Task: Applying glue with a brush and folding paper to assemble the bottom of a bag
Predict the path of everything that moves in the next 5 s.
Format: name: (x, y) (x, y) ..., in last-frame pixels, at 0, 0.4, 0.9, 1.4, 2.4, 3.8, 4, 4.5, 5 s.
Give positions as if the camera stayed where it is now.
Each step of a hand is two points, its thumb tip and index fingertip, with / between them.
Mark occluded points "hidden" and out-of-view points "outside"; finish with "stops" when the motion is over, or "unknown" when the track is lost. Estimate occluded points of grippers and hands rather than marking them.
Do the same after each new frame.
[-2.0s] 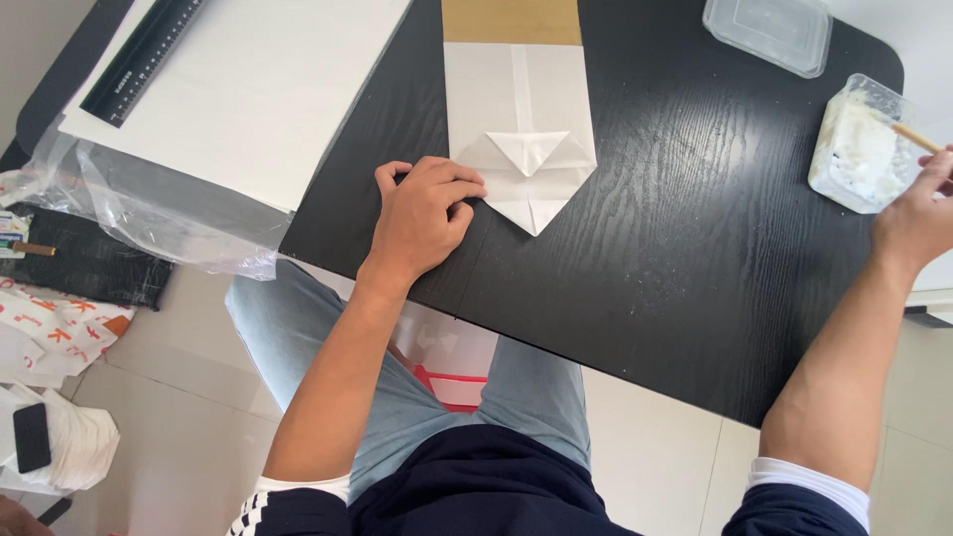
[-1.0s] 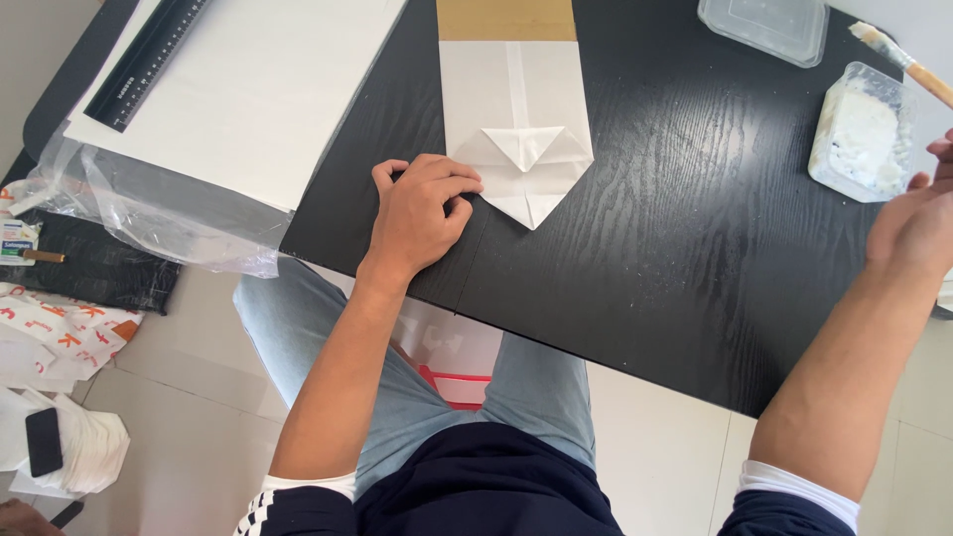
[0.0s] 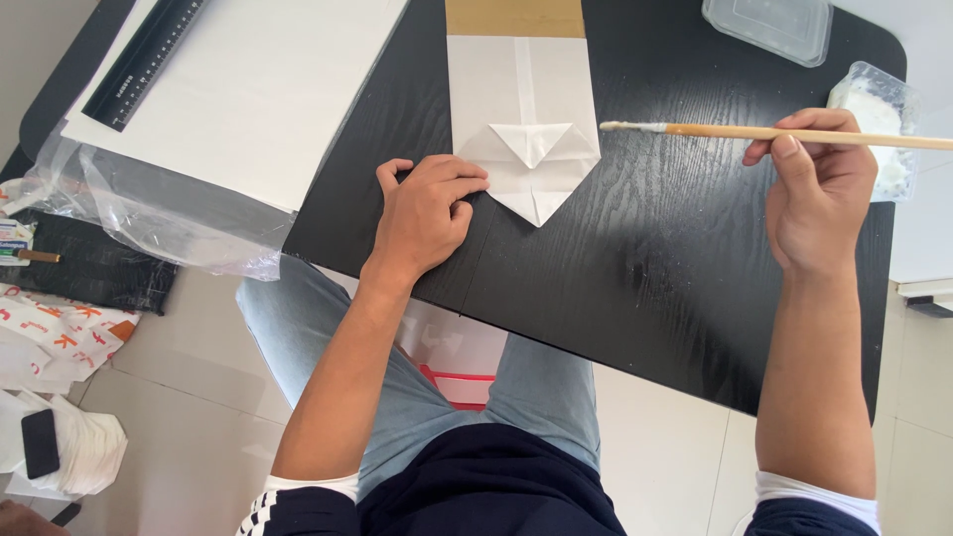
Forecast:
long wooden glue brush: (797, 136) (744, 145) (690, 154) (700, 144) (682, 139) (692, 157) (687, 172) (691, 167) (678, 173)
right hand: (780, 131)/(784, 129) (711, 139)/(713, 138) (609, 163)/(610, 165) (625, 150)/(633, 159) (584, 165)/(587, 161) (605, 177)/(609, 178) (593, 185)/(596, 186) (600, 167)/(618, 170) (579, 179)/(588, 189)

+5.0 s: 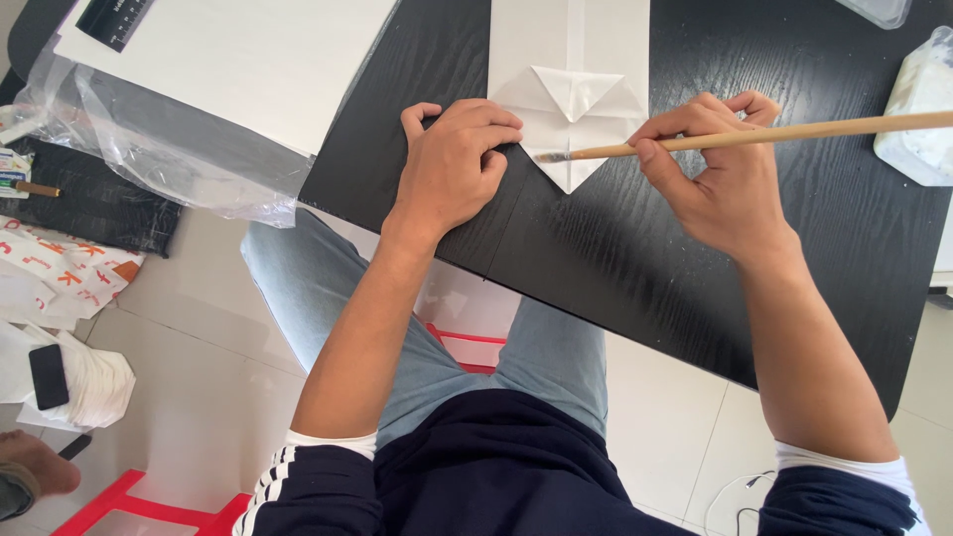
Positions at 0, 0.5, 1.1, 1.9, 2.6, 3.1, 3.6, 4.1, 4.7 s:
long wooden glue brush: (752, 137) (752, 126) (748, 154) (757, 173) (777, 170) (754, 173) (743, 165) stops
right hand: (634, 137)/(642, 149) (644, 122)/(651, 140) (627, 139)/(636, 162) (635, 153)/(644, 180) (665, 149)/(666, 183) (633, 149)/(638, 177) (622, 143)/(628, 167) (642, 139)/(641, 162) (635, 142)/(636, 161)

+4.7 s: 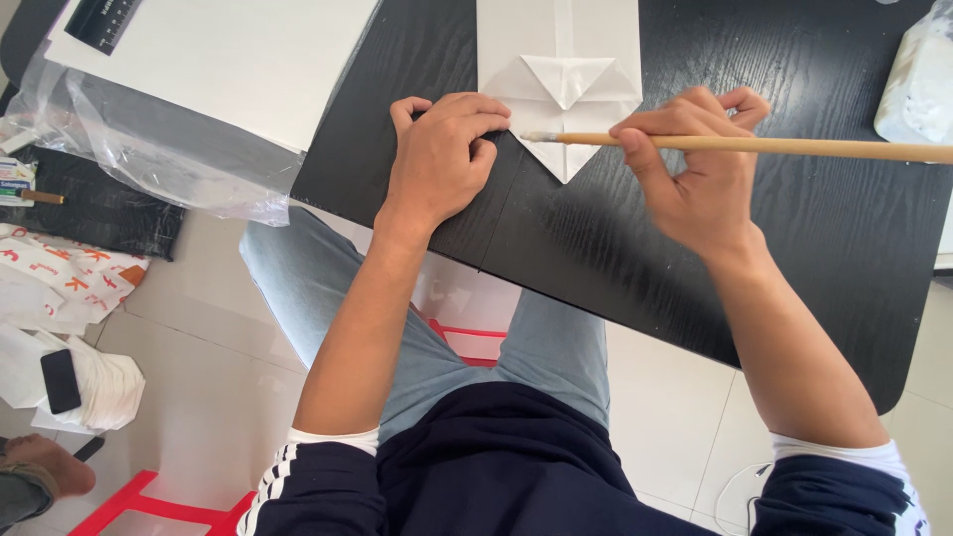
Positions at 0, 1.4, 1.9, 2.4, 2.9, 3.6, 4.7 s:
long wooden glue brush: (740, 144) (735, 141) (787, 143) (790, 189) (773, 206) (723, 197) (727, 187)
right hand: (623, 125)/(625, 145) (619, 126)/(628, 154) (712, 119)/(705, 137) (695, 145)/(698, 174) (682, 163)/(687, 194) (617, 156)/(622, 176) (615, 151)/(618, 167)

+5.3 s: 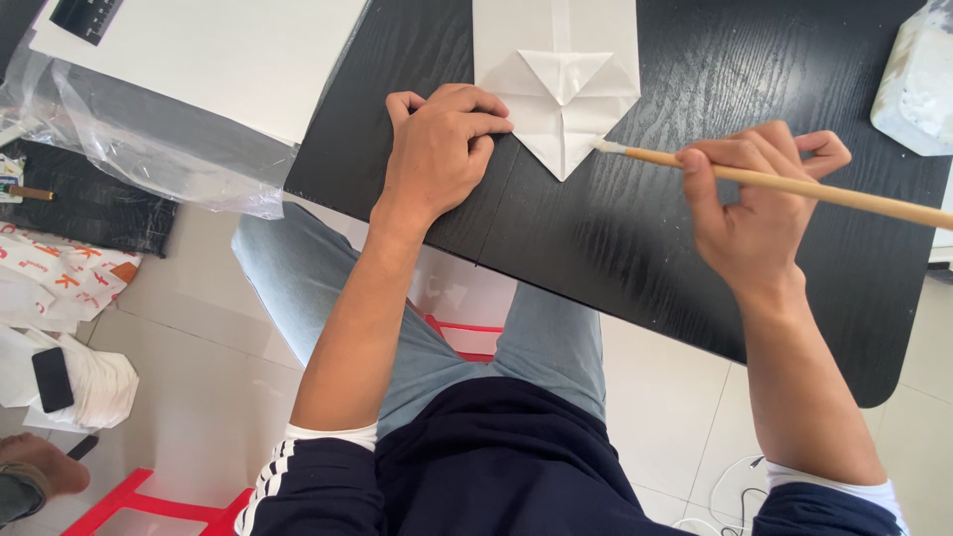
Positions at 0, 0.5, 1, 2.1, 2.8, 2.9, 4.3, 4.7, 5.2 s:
long wooden glue brush: (782, 183) (895, 148) outside (929, 154) stops
white paper bag with brown band: (557, 28) (561, 30) (541, 128) (534, 128) (541, 108) (542, 110) (556, 65) stops
left hand: (475, 129)/(510, 140) (478, 140)/(520, 120) (521, 292)/(503, 205) (524, 245)/(485, 172) (533, 216)/(491, 151) (533, 215)/(492, 150) (553, 252)/(517, 184) (583, 264)/(568, 194) (569, 253)/(540, 173)
right hand: (688, 141)/(691, 174) (873, 127)/(866, 138) outside unknown

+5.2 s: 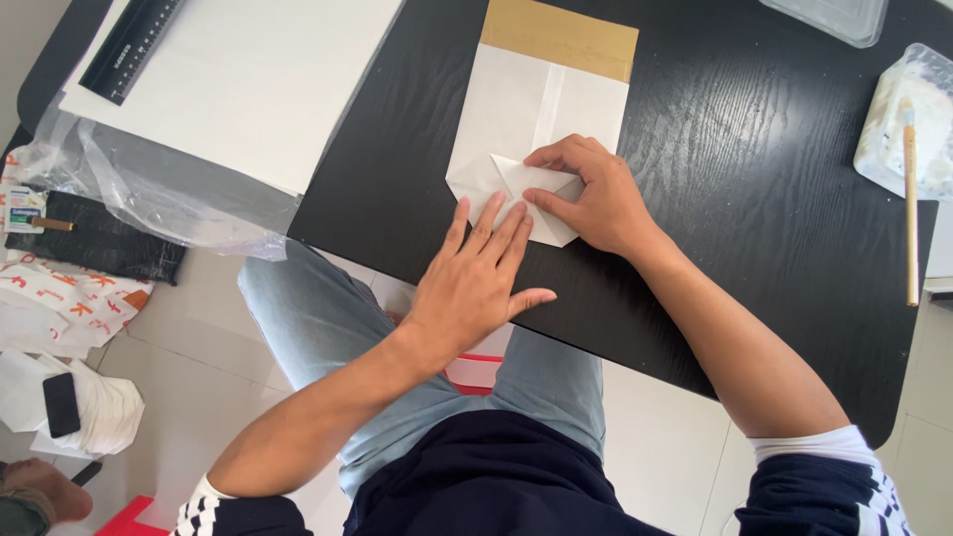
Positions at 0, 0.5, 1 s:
left hand: (559, 298)/(531, 220) (559, 285)/(533, 209) (552, 277)/(537, 205)
right hand: (525, 194)/(531, 163) (538, 175)/(533, 158) (565, 183)/(561, 169)

